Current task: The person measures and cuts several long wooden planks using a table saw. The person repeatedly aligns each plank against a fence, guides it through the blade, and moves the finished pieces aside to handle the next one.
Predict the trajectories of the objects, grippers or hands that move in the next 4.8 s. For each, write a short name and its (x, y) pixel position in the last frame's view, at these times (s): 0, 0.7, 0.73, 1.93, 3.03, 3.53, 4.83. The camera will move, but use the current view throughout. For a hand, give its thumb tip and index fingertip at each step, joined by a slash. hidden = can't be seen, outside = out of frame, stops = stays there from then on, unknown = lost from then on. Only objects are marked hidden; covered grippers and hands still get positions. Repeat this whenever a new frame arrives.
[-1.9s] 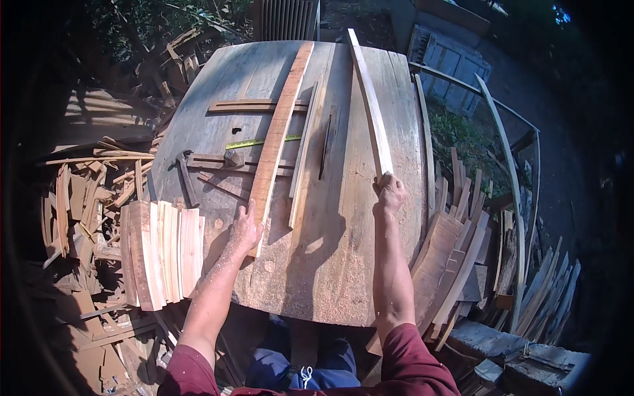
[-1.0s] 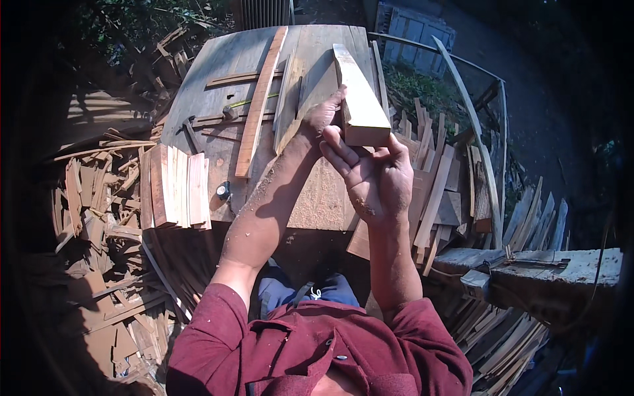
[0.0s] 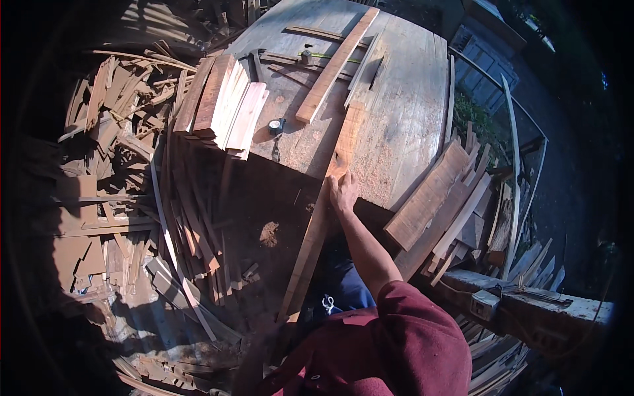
long wooden plank with a dark knot: (323, 213) (321, 190) (321, 189) (333, 167) (340, 149) (340, 140) (340, 125)
left hand: (285, 318)/(281, 314) (281, 275)/(280, 278) (282, 274)/(280, 277) (294, 255)/(290, 257) (303, 231)/(295, 238) (309, 213)/(299, 219) (288, 245)/(304, 211)
right hand: (330, 177)/(345, 171) (337, 144)/(354, 140) (338, 143)/(355, 139) (347, 127)/(362, 123) (346, 116)/(365, 109) (319, 162)/(345, 140) (326, 130)/(351, 114)

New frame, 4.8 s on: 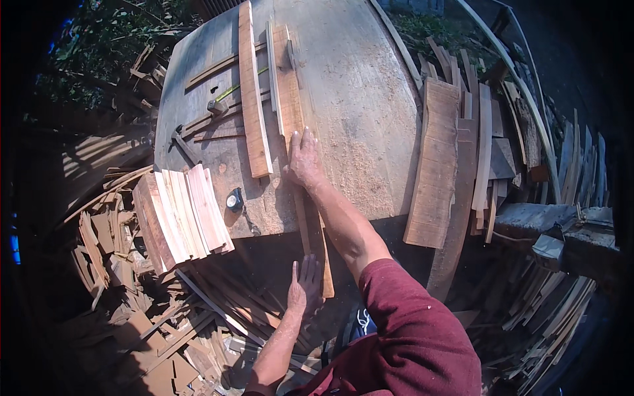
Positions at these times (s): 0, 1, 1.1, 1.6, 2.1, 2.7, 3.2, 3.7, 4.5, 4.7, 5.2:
long wooden plank with a dark knot: (298, 153) (297, 141) (302, 142) (302, 133) (299, 120) (296, 104) (292, 89) (291, 76) (290, 67) stops
left hand: (324, 298)/(318, 262) (315, 274)/(312, 240) (318, 272)/(313, 239) (315, 261)/(311, 221) unknown
right hand: (289, 165)/(301, 131) (296, 179)/(304, 148) (307, 199)/(311, 170) (365, 184)/(376, 161) (376, 189)/(378, 161) (382, 187)/(377, 164) (380, 184)/(373, 163) (377, 181)/(372, 167) (376, 155)/(388, 131) (378, 149)/(388, 129) (379, 147)/(388, 130)

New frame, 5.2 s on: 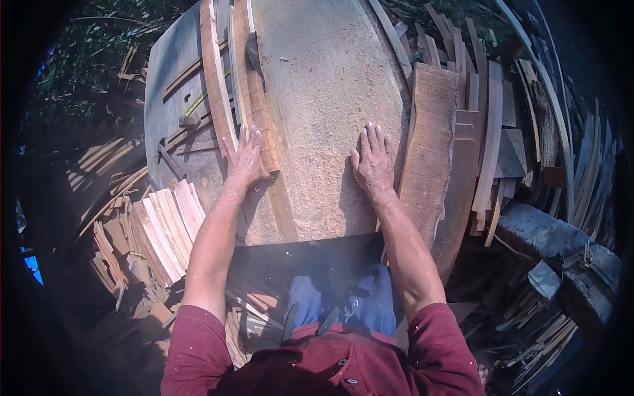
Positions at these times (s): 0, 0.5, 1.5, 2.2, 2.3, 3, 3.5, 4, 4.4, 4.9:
long wooden plank with a dark knot: (249, 71) (251, 59) hidden (251, 50) (251, 50) (249, 43) (250, 41) (249, 38) (249, 34) (250, 28)
right hand: (358, 151)/(369, 130) (354, 148)/(366, 128) (355, 154)/(365, 131) (357, 153)/(366, 132) (358, 152)/(367, 132) (361, 130)/(370, 112) (361, 119)/(371, 101) (360, 112)/(373, 94) stops

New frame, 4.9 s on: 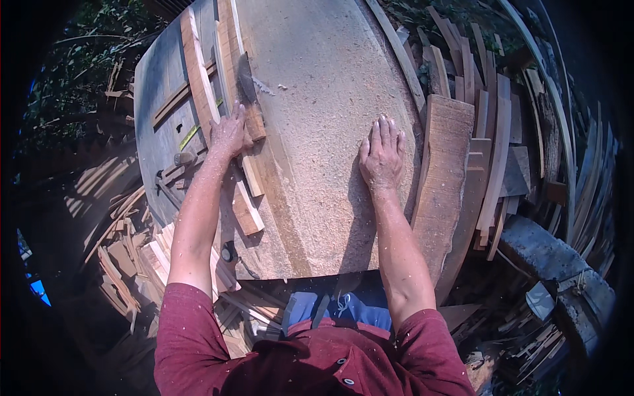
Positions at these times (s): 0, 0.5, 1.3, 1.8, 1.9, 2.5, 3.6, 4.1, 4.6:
long wooden plank with a dark knot: (236, 49) (231, 41) (225, 28) (225, 5) (226, 1) outside (352, 35) (410, 166) (377, 155)
wide brown board with a rough edge: (443, 186) (443, 186) (443, 186) (443, 186) (443, 186) (443, 186) (443, 186) (437, 195) (518, 181)
left hand: (247, 147)/(241, 106) (244, 133)/(238, 94) (239, 107)/(237, 73) (231, 68)/(231, 38) (230, 62)/(230, 33) (213, 37)/(223, 20) (333, 150)/(304, 110) (374, 263)/(364, 239) (373, 261)/(365, 239)
right hand: (368, 142)/(380, 121) (370, 143)/(381, 123) (374, 143)/(384, 124) (376, 149)/(387, 128) (376, 150)/(387, 130) (375, 150)/(387, 130) (363, 141)/(377, 118) (407, 220)/(445, 189) (503, 205)/(527, 188)

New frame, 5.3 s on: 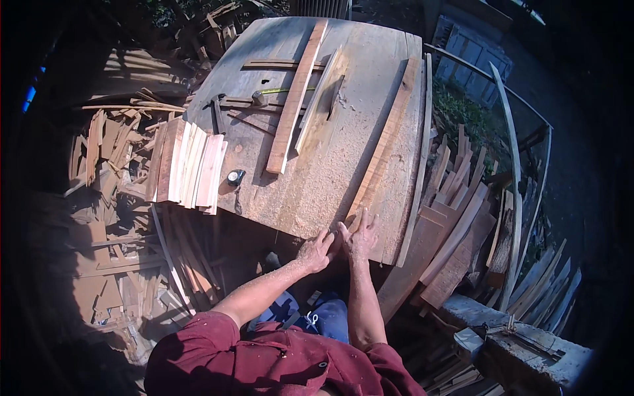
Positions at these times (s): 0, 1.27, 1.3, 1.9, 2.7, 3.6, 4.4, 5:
long wooden plank with a dark knot: (388, 142) (397, 158) (397, 158) (397, 158) (412, 166) (416, 192) (413, 193) (418, 203)
long reddish wooden plank: (297, 91) (278, 119) (274, 123) (317, 131) (383, 186) (387, 193) (394, 194) (403, 186)
left hand: (334, 255)/(333, 234) (264, 202)/(271, 195) (264, 212)/(271, 206) (310, 283)/(299, 257) (352, 299)/(343, 278) (369, 285)/(344, 290) (372, 288)/(361, 288) (357, 279)/(349, 270)
right hand: (345, 227)/(369, 212) (287, 189)/(297, 181) (284, 181)/(293, 176) (296, 218)/(313, 198) (380, 242)/(406, 232) (376, 287)/(390, 276) (361, 294)/(385, 275) (421, 317)/(419, 306)

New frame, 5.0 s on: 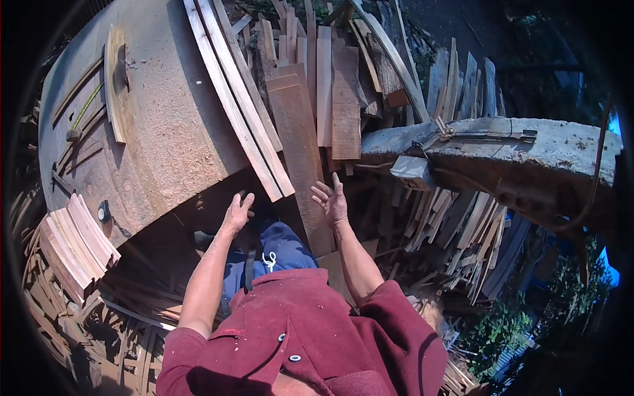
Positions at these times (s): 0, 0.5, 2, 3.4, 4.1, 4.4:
short pinkish wooden slat: (91, 230) (91, 230) (98, 193) (130, 83) (129, 72) (128, 75)
left hand: (254, 195)/(245, 192) (210, 240)/(202, 239) (139, 242)/(126, 226) (85, 123)/(81, 124) (79, 133)/(79, 133) (76, 142)/(76, 139)
right hand: (342, 183)/(335, 173) (414, 183)/(415, 180) (117, 229)/(108, 204) (137, 112)/(138, 100) (135, 99)/(138, 96) (133, 101)/(136, 97)

